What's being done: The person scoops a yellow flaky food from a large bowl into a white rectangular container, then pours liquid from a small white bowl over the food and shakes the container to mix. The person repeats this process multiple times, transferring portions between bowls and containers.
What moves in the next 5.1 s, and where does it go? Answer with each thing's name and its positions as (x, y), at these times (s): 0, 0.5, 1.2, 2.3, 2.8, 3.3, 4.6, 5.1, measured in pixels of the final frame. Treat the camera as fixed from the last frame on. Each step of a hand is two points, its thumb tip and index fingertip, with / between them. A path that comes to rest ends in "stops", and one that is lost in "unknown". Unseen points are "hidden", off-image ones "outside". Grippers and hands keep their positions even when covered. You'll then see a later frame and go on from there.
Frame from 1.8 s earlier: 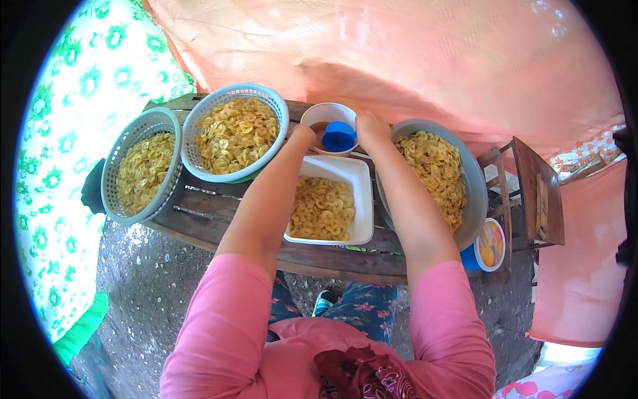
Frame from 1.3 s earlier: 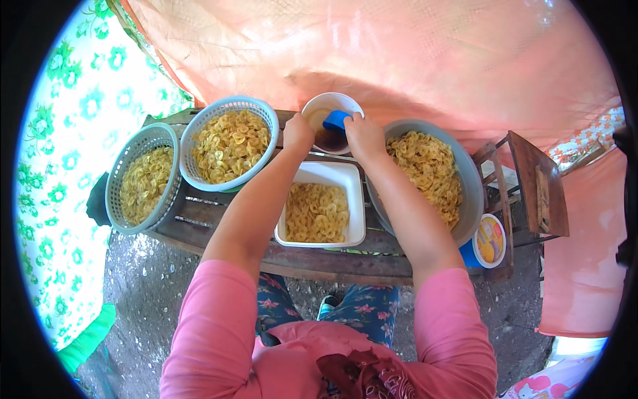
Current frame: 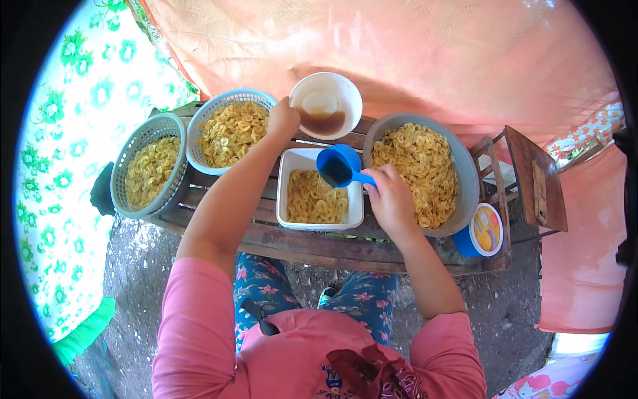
small round white bowl: (325, 106) (329, 109) (331, 115) (332, 113) (338, 113) (334, 114) (334, 122) (335, 127)
blue plastic scoop: (340, 167) (342, 155) (337, 107) (339, 110) (330, 108) (326, 123) (340, 147) (345, 140)
left hand: (290, 110)/(291, 102) (293, 110)/(293, 101) (305, 122)/(304, 116) (303, 125)/(306, 120) (307, 124)/(309, 120) (301, 124)/(304, 117) (310, 132)/(310, 130) (318, 125)/(304, 116)
right hand: (368, 187)/(365, 176) (368, 178)/(370, 166) (359, 129)/(357, 121) (354, 123)/(355, 120) (348, 125)/(345, 119) (344, 131)/(343, 127) (370, 167)/(371, 158) (370, 163)/(372, 153)

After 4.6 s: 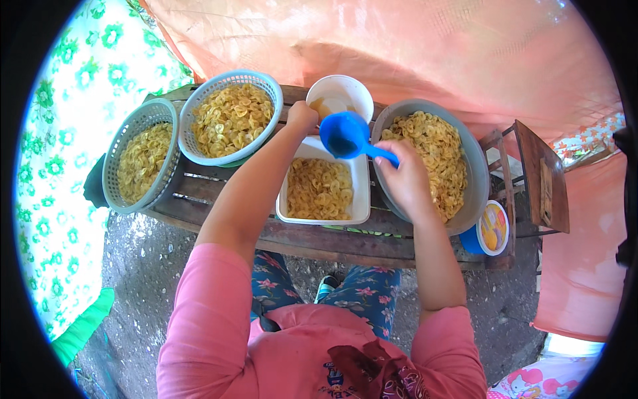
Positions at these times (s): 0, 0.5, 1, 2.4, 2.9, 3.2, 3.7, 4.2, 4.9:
white rectangular container: (322, 183) (322, 183) (322, 180) (314, 208) (315, 193) (313, 195) (311, 194) (318, 194) (321, 186)
blue plastic scoop: (347, 136) (352, 128) (340, 119) stops
left hand: (313, 117)/(312, 114) (322, 110)/(306, 99) (286, 180)/(277, 163) (273, 218)/(268, 195) (277, 201)/(273, 178) (276, 200)/(271, 178) (274, 196)/(270, 173) (282, 198)/(276, 178) (280, 193)/(275, 170)
right hand: (379, 159)/(380, 149) (378, 154)/(381, 143) (362, 157)/(366, 142) (359, 218)/(367, 191) (360, 202)/(368, 175) (359, 202)/(364, 176) (357, 202)/(365, 176) (363, 200)/(368, 177) (369, 198)/(376, 175)

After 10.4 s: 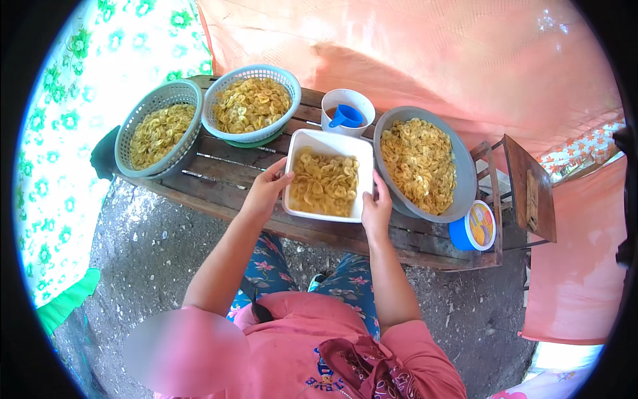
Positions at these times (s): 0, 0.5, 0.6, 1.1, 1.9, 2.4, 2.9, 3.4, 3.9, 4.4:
left hand: (292, 173)/(289, 156) (294, 171)/(292, 156) (295, 170)/(293, 153) (286, 173)/(284, 158) (284, 172)/(282, 156) (282, 172)/(281, 155) (281, 173)/(279, 157) (280, 179)/(277, 162) (284, 183)/(282, 166) (285, 176)/(283, 157)
right hand: (364, 192)/(373, 173) (366, 193)/(374, 172) (374, 190)/(388, 169) (364, 192)/(376, 172) (364, 194)/(375, 172) (363, 192)/(373, 170) (362, 191)/(372, 169) (363, 194)/(374, 173) (364, 197)/(375, 176) (367, 194)/(379, 173)

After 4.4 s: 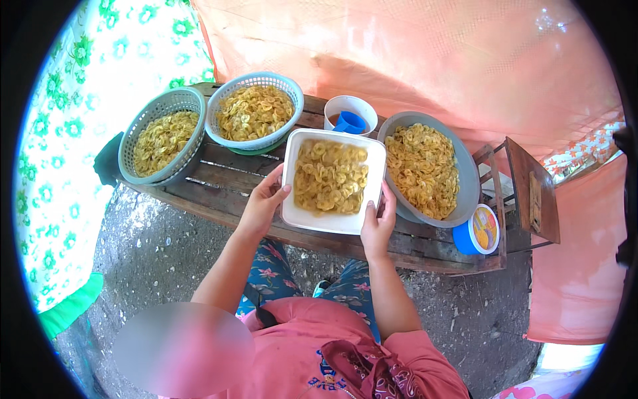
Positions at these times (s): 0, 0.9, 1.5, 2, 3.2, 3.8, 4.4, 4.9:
right hand: (371, 201)/(383, 179) (363, 201)/(370, 181) (368, 198)/(379, 177) (369, 200)/(381, 179) (367, 198)/(374, 177) (364, 198)/(372, 176) (371, 197)/(380, 176) (369, 196)/(379, 176)

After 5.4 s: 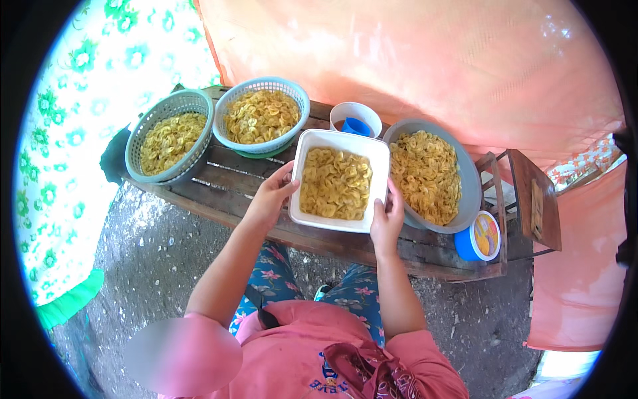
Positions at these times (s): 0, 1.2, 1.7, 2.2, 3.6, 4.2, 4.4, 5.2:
white rectangular container: (339, 181) (332, 181) (333, 180) (333, 178) (333, 187) (308, 77) (294, 60) (296, 56)
left hand: (296, 180)/(296, 162) (298, 179)/(296, 162) (296, 183)/(293, 164) (295, 185)/(293, 166) (293, 185)/(295, 173) (246, 134)/(240, 134) (251, 137)/(242, 135) (251, 138)/(243, 134)
right hand: (376, 198)/(386, 178) (369, 200)/(376, 179) (369, 202)/(376, 181) (370, 198)/(376, 178) (374, 191)/(374, 166) (288, 48)/(282, 45) (259, 68)/(257, 65) (264, 72)/(259, 68)

